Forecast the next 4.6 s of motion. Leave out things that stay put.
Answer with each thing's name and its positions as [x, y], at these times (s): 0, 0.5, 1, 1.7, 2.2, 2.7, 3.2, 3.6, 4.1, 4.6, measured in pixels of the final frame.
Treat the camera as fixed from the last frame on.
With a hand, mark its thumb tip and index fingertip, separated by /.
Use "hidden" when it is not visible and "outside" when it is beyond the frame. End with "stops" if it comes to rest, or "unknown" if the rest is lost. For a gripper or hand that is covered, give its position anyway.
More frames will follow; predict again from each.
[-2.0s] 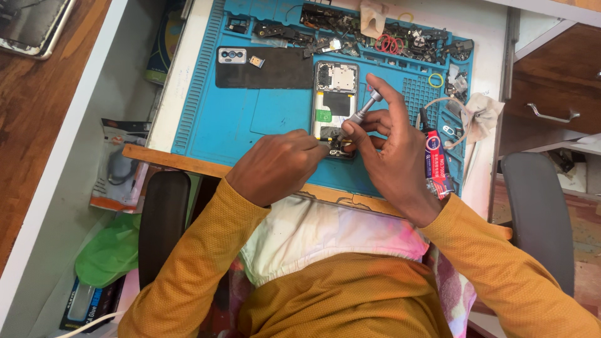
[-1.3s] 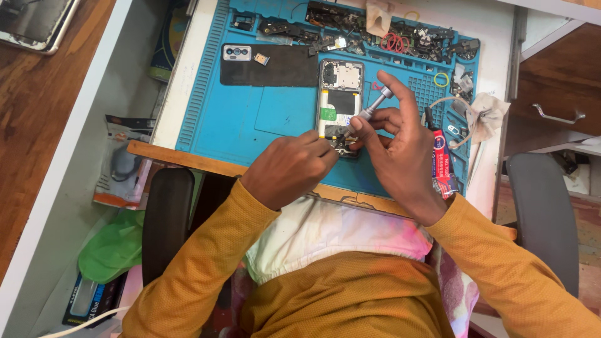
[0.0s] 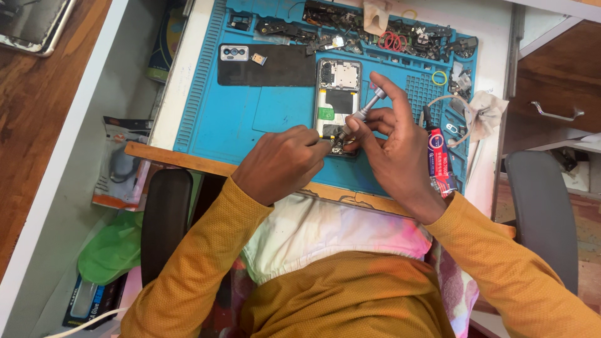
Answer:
silver precision screwdriver: [364, 111] [364, 112] [365, 112] [362, 114] [337, 135] [334, 140] [336, 137] [339, 132] stops
left hand: [317, 156]/[314, 155] [318, 157]/[314, 157] [319, 158]/[317, 158] [317, 156]/[313, 157] [310, 138]/[320, 127] [307, 138]/[308, 135] [304, 138]/[313, 129] [299, 136]/[318, 120] [305, 143]/[312, 134] [326, 149]/[316, 142]
right hand: [349, 123]/[373, 76] [349, 123]/[373, 76] [352, 121]/[375, 75] [348, 127]/[367, 77] [355, 143]/[330, 113] [358, 150]/[325, 123] [356, 144]/[327, 118] [358, 141]/[332, 108] [335, 151]/[334, 106] [360, 140]/[339, 101]

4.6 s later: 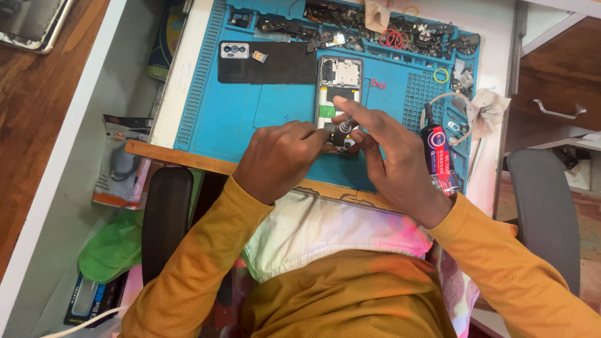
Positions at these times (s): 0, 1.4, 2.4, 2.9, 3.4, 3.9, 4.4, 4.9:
silver precision screwdriver: [344, 128] [362, 115] [363, 113] [364, 113] [363, 113] [363, 112] [356, 117] [356, 115]
left hand: [327, 146]/[317, 140] [334, 153]/[317, 144] [305, 141]/[312, 139] [308, 148]/[313, 144] [313, 149]/[311, 150] [306, 144]/[315, 140] [302, 132]/[316, 125] [296, 131]/[312, 122]
right hand: [361, 137]/[340, 98] [351, 133]/[373, 79] [350, 130]/[378, 74] [346, 133]/[377, 73] [345, 132]/[376, 73] [346, 133]/[375, 74] [345, 135]/[362, 80] [346, 132]/[364, 79]

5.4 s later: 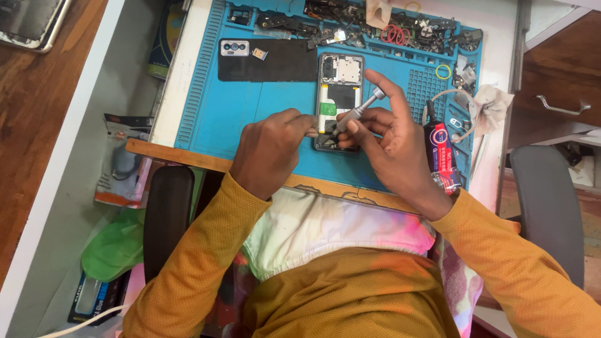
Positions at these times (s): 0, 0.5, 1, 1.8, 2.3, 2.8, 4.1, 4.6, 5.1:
silver precision screwdriver: [359, 110] [357, 112] [361, 110] [359, 109] [361, 109] [361, 114] [371, 104] stops
left hand: [297, 132]/[314, 120] [300, 132]/[314, 121] [298, 133]/[315, 123] [299, 135]/[314, 126] [299, 135]/[315, 124] [303, 135]/[315, 126] [320, 131]/[324, 127] stops
right hand: [351, 125]/[369, 74] [350, 127]/[366, 78] [354, 122]/[373, 74] [352, 122]/[369, 75] [355, 120]/[372, 76] [355, 122]/[366, 80] [365, 112]/[389, 64] stops

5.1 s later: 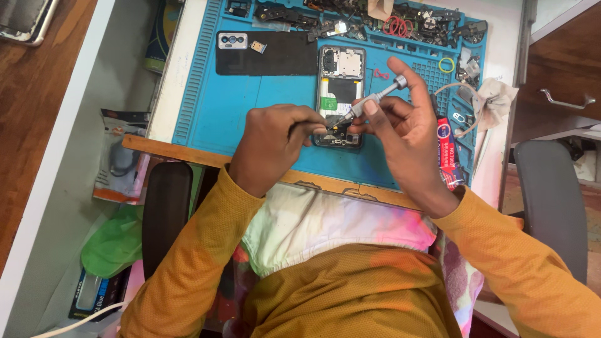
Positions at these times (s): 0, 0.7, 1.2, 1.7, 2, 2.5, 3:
left hand: [317, 124]/[324, 119] [326, 133]/[332, 120] [328, 130]/[330, 117] [330, 130]/[331, 119] [329, 130]/[331, 118] [334, 135]/[327, 131] [330, 131]/[324, 125]

